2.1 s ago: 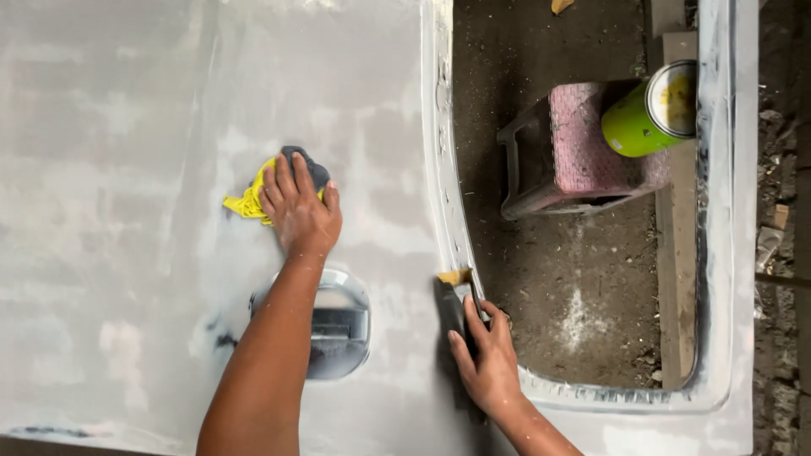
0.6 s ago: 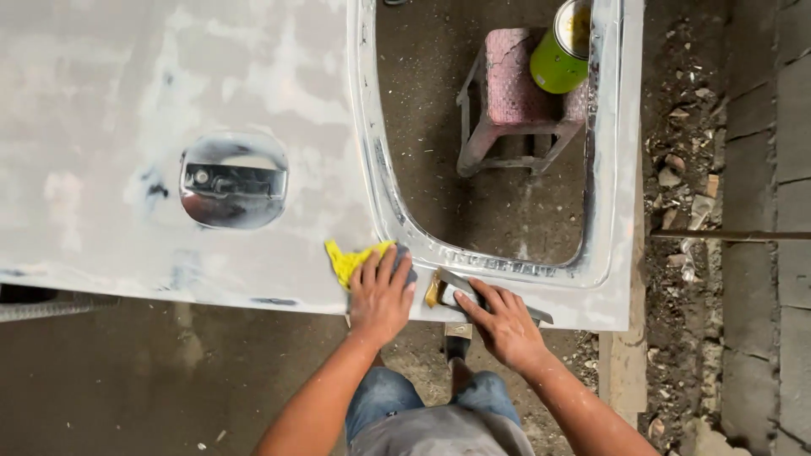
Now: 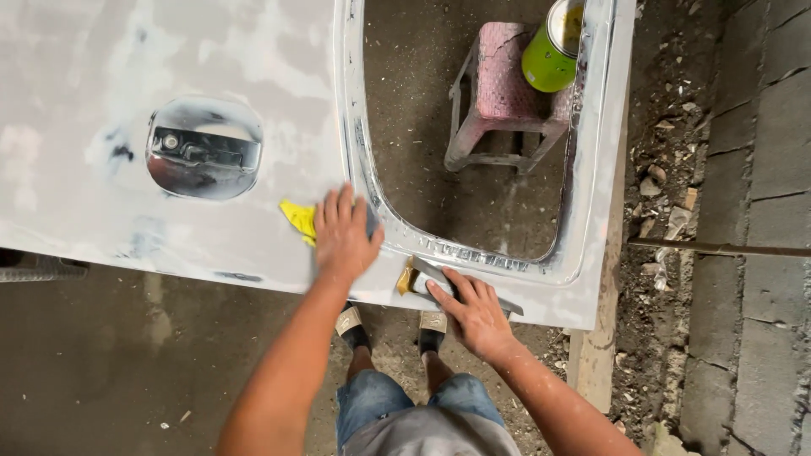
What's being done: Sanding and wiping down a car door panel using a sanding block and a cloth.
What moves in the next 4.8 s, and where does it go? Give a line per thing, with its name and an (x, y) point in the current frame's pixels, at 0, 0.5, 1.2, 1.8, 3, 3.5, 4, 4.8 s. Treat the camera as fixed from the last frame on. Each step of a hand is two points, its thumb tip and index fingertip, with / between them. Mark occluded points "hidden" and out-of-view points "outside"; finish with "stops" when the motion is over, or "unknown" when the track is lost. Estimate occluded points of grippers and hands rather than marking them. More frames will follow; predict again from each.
yellow and gray cloth: (332, 222) (319, 250) (265, 224) (254, 238) (283, 230) (281, 232) (283, 226) (286, 216)
long dark sanding block: (456, 290) (512, 284) (524, 280) (462, 270) (530, 288) (493, 289) (413, 263) (536, 295)
left hand: (381, 228)/(359, 195) (370, 243)/(341, 211) (312, 209)/(286, 183) (294, 230)/(271, 203) (326, 224)/(308, 197) (325, 224)/(305, 197) (325, 226)/(309, 194) (329, 224)/(320, 190)
right hand: (451, 311)/(430, 282) (497, 299)/(497, 269) (509, 295)/(511, 266) (450, 283)/(437, 263) (518, 304)/(508, 278) (480, 301)/(474, 277) (402, 268)/(405, 237) (527, 282)/(558, 267)

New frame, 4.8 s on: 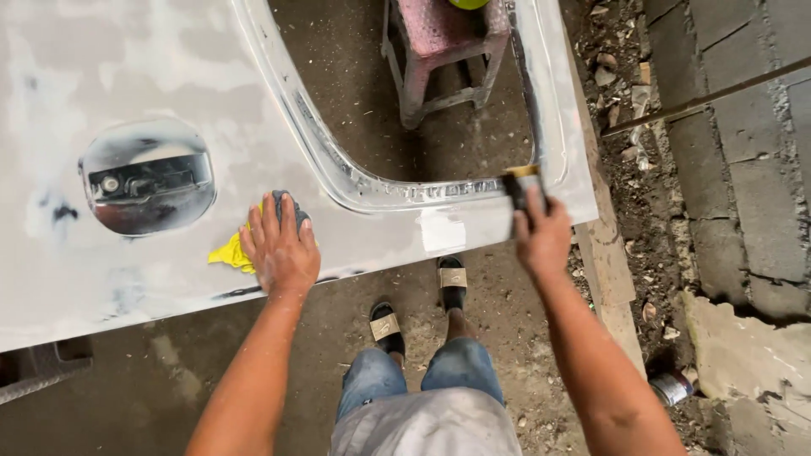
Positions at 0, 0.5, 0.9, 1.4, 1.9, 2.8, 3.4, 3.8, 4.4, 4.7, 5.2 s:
yellow and gray cloth: (261, 233) (269, 234) (268, 236) (270, 233) (283, 224) (285, 225) (287, 225) (289, 227) (289, 227) (284, 226) (288, 220)
long dark sanding block: (532, 218) (436, 245) (479, 229) (592, 228) (483, 239) (579, 223) (585, 224) (450, 246) (405, 263) (571, 223) (540, 221)
left hand: (308, 226)/(285, 195) (308, 229)/(286, 199) (308, 228)/(285, 199) (309, 225)/(287, 197) (324, 219)/(304, 190) (325, 217)/(304, 189) (326, 220)/(305, 191) (328, 221)/(307, 192) stops
right hand: (519, 209)/(543, 184) (436, 255)/(412, 224) (467, 213)/(468, 214) (567, 218)/(585, 194) (472, 225)/(476, 215) (567, 204)/(580, 193) (568, 211)/(594, 189) (443, 253)/(420, 219) (401, 274)/(380, 243) (555, 213)/(575, 186) (532, 215)/(533, 193)

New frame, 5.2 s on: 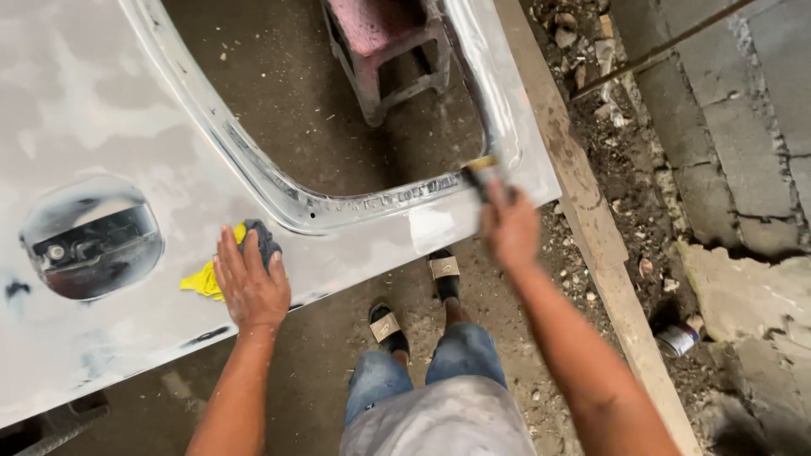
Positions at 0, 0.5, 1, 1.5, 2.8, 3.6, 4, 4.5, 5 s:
yellow and gray cloth: (234, 261) (235, 263) (238, 264) (236, 265) (158, 302) stops
long dark sanding block: (497, 206) (381, 277) (376, 277) (493, 222) (511, 231) (419, 252) (456, 236) (282, 302) (465, 244)
left hand: (277, 256)/(251, 231) (278, 260)/(259, 232) (280, 259)/(262, 232) (280, 259)/(258, 231) (202, 287)/(173, 266) (200, 287)/(170, 266) (198, 286)/(170, 266) (201, 289)/(172, 269) (197, 287)/(165, 268)
right hand: (486, 202)/(484, 179) (360, 264)/(371, 255) (363, 279)/(344, 256) (478, 217)/(484, 188) (492, 221)/(503, 191) (405, 241)/(391, 217) (445, 220)/(448, 220) (285, 316)/(251, 288) (453, 242)/(464, 217)

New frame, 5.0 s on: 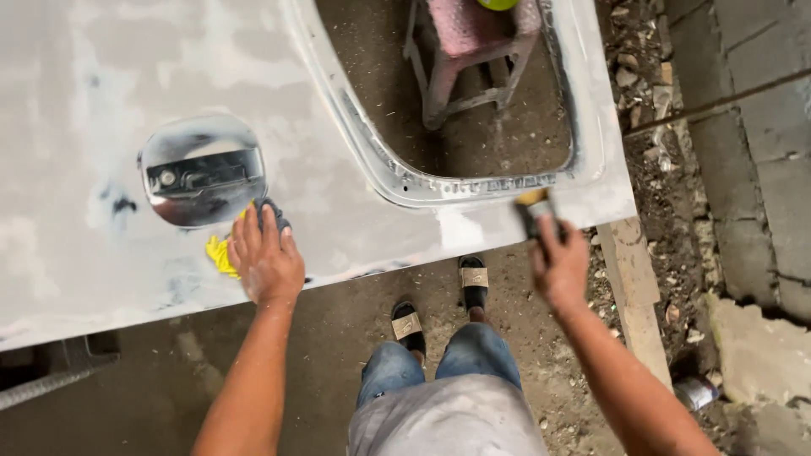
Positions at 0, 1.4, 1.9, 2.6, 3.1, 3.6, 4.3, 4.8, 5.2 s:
yellow and gray cloth: (248, 238) (244, 257) (237, 253) (232, 254) (197, 270) (196, 272) (199, 270) stops
long dark sanding block: (546, 239) (449, 258) (319, 189) (331, 218) (435, 250) (369, 248) (379, 244) (304, 193) (383, 262)
left hand: (289, 233)/(266, 208) (282, 242)/(258, 222) (276, 241)/(250, 219) (272, 241)/(244, 219) (231, 249)/(201, 235) (230, 249)/(201, 236) (232, 247)/(202, 235) (235, 246)/(204, 233) (239, 247)/(209, 234)
right hand: (535, 235)/(548, 215) (447, 275)/(420, 273) (309, 211)/(281, 192) (331, 237)/(290, 238) (428, 273)/(409, 245) (351, 269)/(341, 243) (350, 256)/(356, 243) (263, 199)/(277, 193) (352, 272)/(362, 257)

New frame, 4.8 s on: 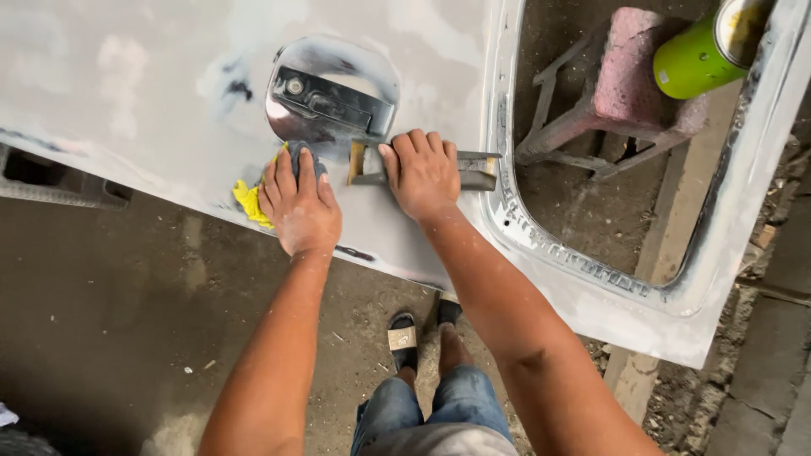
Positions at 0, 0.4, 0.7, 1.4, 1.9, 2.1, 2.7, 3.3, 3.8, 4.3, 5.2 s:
yellow and gray cloth: (280, 185) (280, 187) (285, 186) (286, 190) (287, 193) (289, 191) (292, 191) (290, 191) (304, 180) (307, 168) (311, 172)
long dark sanding block: (422, 166) (459, 276) (414, 189) (418, 194) (431, 238) (445, 283) (469, 290) (437, 282) (443, 182) (449, 139) (452, 198)
left hand: (324, 178)/(304, 149) (326, 180)/(307, 152) (328, 181)/(309, 155) (330, 185)/(312, 158) (329, 186)/(311, 161) (331, 187)/(313, 160) (334, 188)/(318, 160) (333, 189)/(318, 161) (345, 205)/(350, 167) (349, 197)/(354, 159) (349, 199)/(356, 163)
right hand: (382, 150)/(395, 151) (424, 270)/(438, 259) (380, 163)/(395, 165) (379, 176)/(395, 168) (402, 248)/(413, 204) (417, 296)/(428, 251) (446, 300)/(465, 257) (420, 293)/(439, 249) (414, 176)/(445, 138) (423, 133)/(459, 96) (428, 192)/(464, 161)

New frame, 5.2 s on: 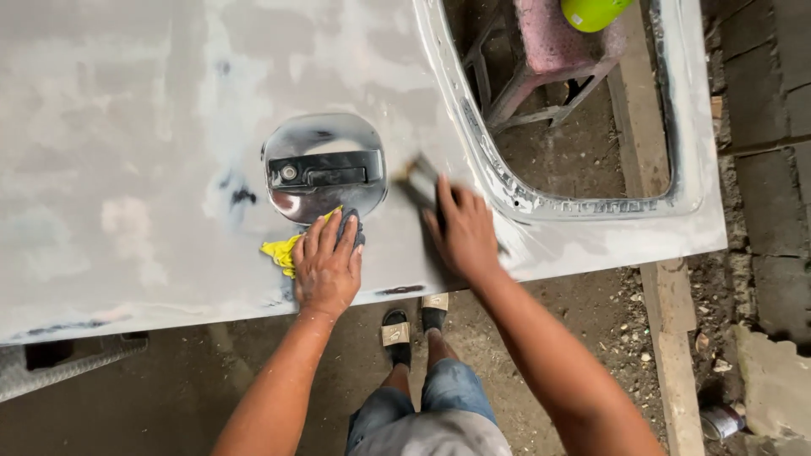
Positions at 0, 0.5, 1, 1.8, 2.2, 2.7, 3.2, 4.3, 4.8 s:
long dark sanding block: (449, 212) (441, 136) (443, 197) (440, 132) (450, 283) (434, 171) (431, 131) (454, 258) (435, 180)
right hand: (426, 215)/(446, 175) (414, 141)/(435, 98) (422, 200)/(442, 160) (415, 138)/(435, 94) (431, 290)/(448, 246) (415, 176)/(432, 133) (405, 138)/(422, 93) (435, 266)/(449, 224) (417, 187)/(433, 142)

